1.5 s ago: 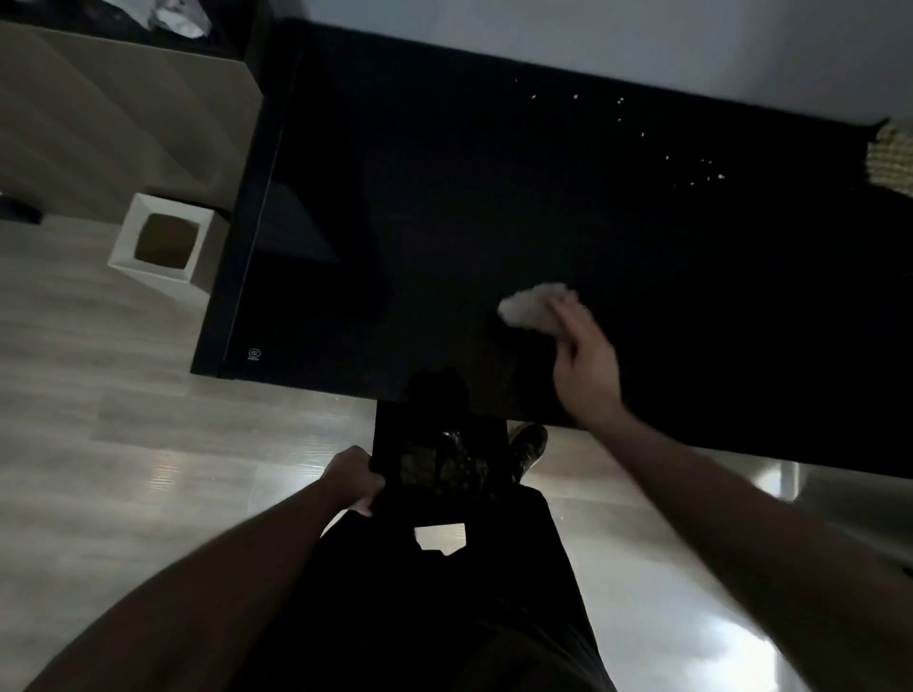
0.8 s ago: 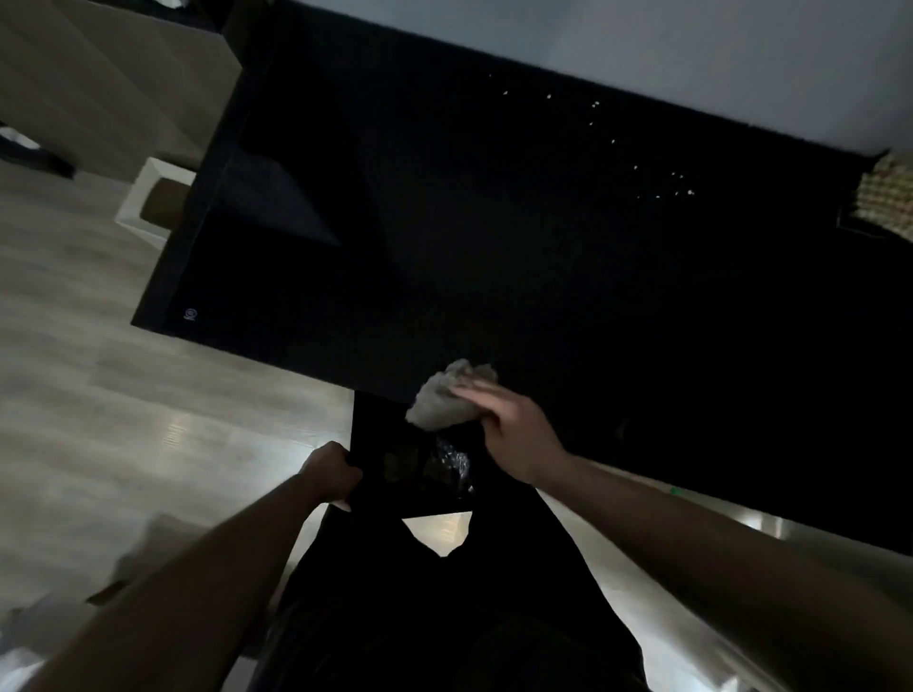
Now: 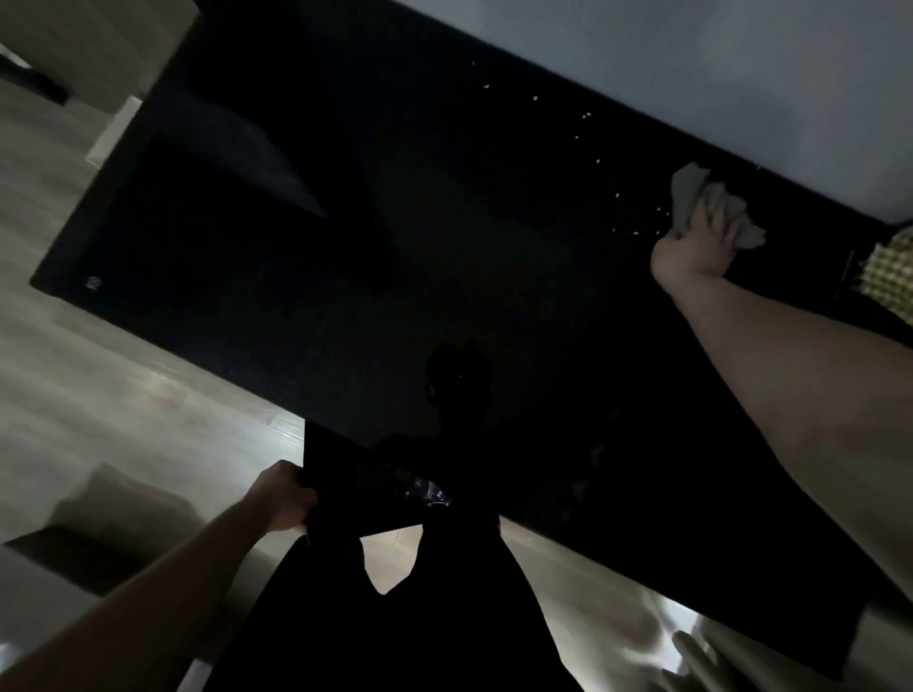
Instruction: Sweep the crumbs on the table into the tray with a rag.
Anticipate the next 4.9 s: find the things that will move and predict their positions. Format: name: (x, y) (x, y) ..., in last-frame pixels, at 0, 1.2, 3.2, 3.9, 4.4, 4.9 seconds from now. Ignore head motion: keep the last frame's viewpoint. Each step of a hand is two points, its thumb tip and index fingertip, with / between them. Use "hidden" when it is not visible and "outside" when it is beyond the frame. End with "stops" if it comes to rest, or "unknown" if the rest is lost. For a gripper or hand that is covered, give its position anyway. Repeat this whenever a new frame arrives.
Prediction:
gray rag: (712, 205) (577, 351) (414, 180) (349, 430) (392, 104) (357, 312)
black square tray: (371, 478) (354, 488) hidden (343, 490) (344, 484) (346, 479)
left hand: (304, 500)/(309, 511) (275, 498)/(270, 508) unknown
right hand: (674, 242)/(706, 194) (576, 390)/(581, 347) (445, 217)/(412, 189) (386, 451)/(354, 414) (413, 142)/(397, 90) (389, 353)/(350, 313)

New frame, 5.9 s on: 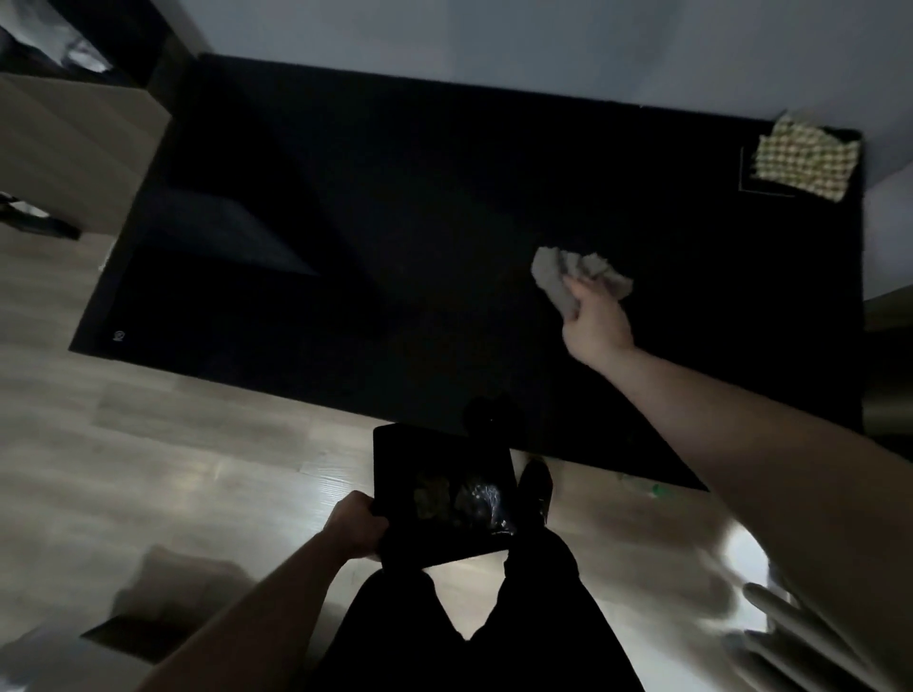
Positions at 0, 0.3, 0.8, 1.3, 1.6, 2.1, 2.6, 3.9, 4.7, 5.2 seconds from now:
gray rag: (575, 277) (511, 426) (733, 323) (550, 454) (543, 379) (555, 356) (701, 441) (708, 380) (540, 209) (469, 340)
black square tray: (442, 494) (475, 497) (500, 501) (485, 498) (499, 494) (508, 501) (526, 514) (544, 517) (486, 499) (456, 494)
left hand: (384, 526)/(375, 539) (417, 537)/(413, 545) (436, 522)/(433, 526) (431, 516)/(427, 525) (431, 521)/(428, 525) (448, 530)/(444, 530) (460, 537)/(457, 533) (480, 540)/(478, 543) (423, 530)/(415, 530) (392, 509)/(385, 512)
right hand: (573, 309)/(567, 271) (545, 458)/(507, 438) (749, 356)/(747, 326) (575, 491)/(540, 449) (576, 410)/(554, 367) (576, 387)/(552, 356) (737, 488)/(717, 433) (704, 424)/(699, 372) (554, 228)/(551, 196) (486, 377)/(469, 350)

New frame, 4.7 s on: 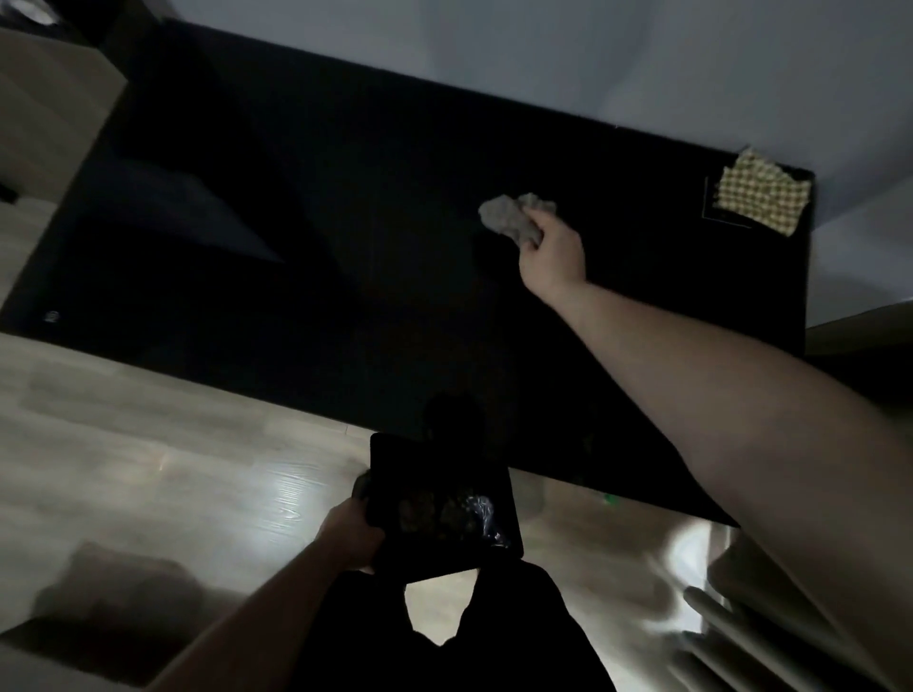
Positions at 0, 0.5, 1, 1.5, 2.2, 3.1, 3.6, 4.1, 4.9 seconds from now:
gray rag: (515, 218) (436, 345) (422, 488) (588, 422) (258, 491) (48, 284) (22, 208) (102, 159) (120, 155)
black square tray: (444, 507) (414, 501) (385, 513) (354, 534) (175, 542) (15, 381) outside (92, 263) (183, 270)
left hand: (377, 537)/(369, 536) (346, 514)/(339, 518) (317, 536)/(305, 545) (267, 576)/(260, 595) (88, 582)/(74, 603) unknown
right hand: (527, 239)/(526, 207) (451, 384)/(435, 356) (456, 519)/(438, 496) (588, 467)/(591, 441) (258, 517)/(264, 492) (52, 302)/(61, 284) (23, 231)/(31, 209) (102, 185)/(109, 159) (120, 187)/(121, 152)

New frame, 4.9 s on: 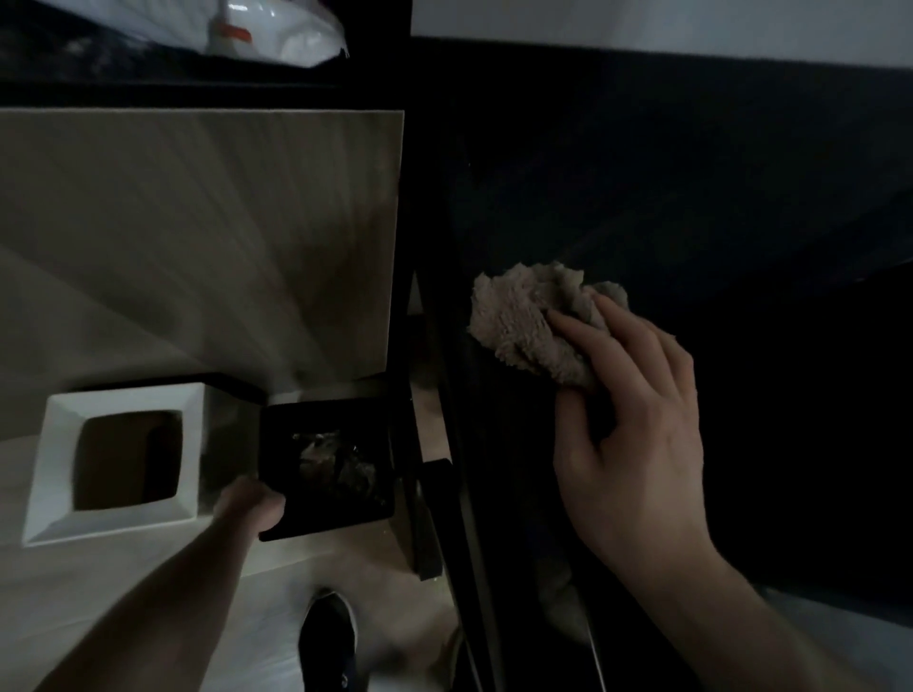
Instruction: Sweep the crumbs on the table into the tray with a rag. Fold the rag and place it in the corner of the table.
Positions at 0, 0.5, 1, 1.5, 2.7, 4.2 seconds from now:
gray rag: (542, 322) (570, 335) hidden hidden outside outside
black square tray: (327, 467) (299, 482) (299, 482) (299, 482) hidden hidden
left hand: (273, 497)/(263, 498) (303, 461)/(322, 446) unknown
right hand: (568, 390)/(562, 317) (634, 365)/(635, 310) unknown

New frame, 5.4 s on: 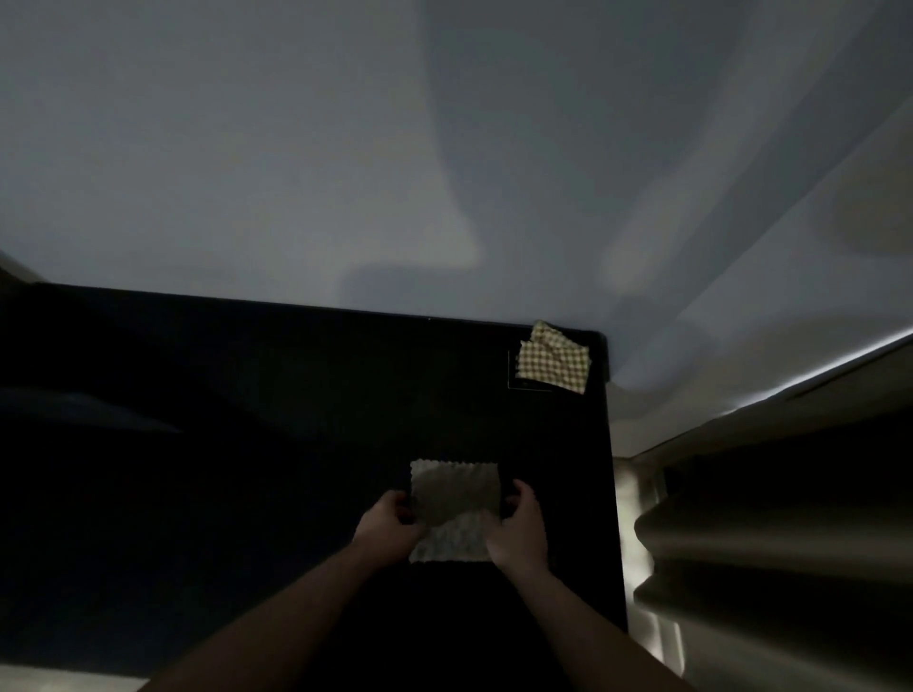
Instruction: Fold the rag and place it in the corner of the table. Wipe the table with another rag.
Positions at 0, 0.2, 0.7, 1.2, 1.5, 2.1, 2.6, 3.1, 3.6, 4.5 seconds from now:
gray rag: (455, 509) (462, 512) (555, 427) stops
yellow checkered rag: (553, 360) (553, 360) (553, 360) (539, 353) (533, 358) (343, 486) (130, 598) outside outside outside
left hand: (439, 535)/(413, 503) (457, 509)/(439, 508) (531, 418)/(525, 407) (424, 489)/(414, 413) (415, 496)/(413, 416) (333, 465)/(337, 453) (108, 563)/(111, 568) outside outside outside
right hand: (479, 507)/(512, 484) (479, 509)/(488, 504) (579, 432)/(588, 412) (540, 368)/(553, 336) (547, 371)/(543, 360) (321, 487)/(359, 455) (137, 631)/(141, 623) (1, 669)/(13, 617) outside outside/(26, 513)

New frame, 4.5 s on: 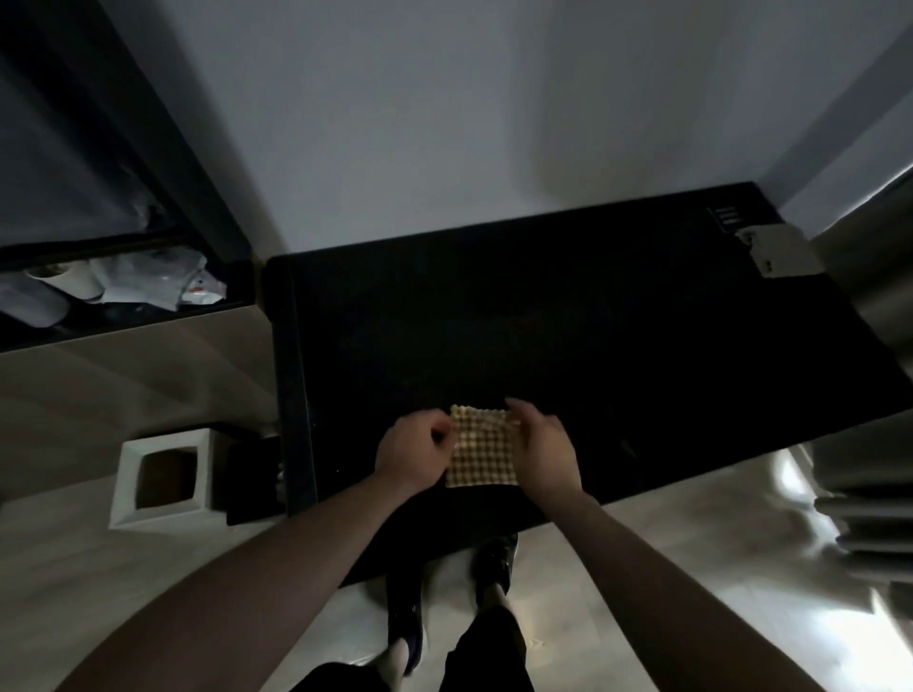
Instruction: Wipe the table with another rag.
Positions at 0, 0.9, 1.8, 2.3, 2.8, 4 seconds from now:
yellow checkered rag: (482, 447) (546, 404) (436, 331) (388, 485) (353, 281) (376, 267)
left hand: (458, 431)/(458, 430) (295, 425)/(276, 418) (295, 425)/(276, 414) stops
right hand: (517, 426)/(511, 397) (535, 430)/(560, 395) (427, 362)/(428, 323) (413, 506)/(371, 496) (343, 303)/(343, 279) (374, 292)/(368, 266)

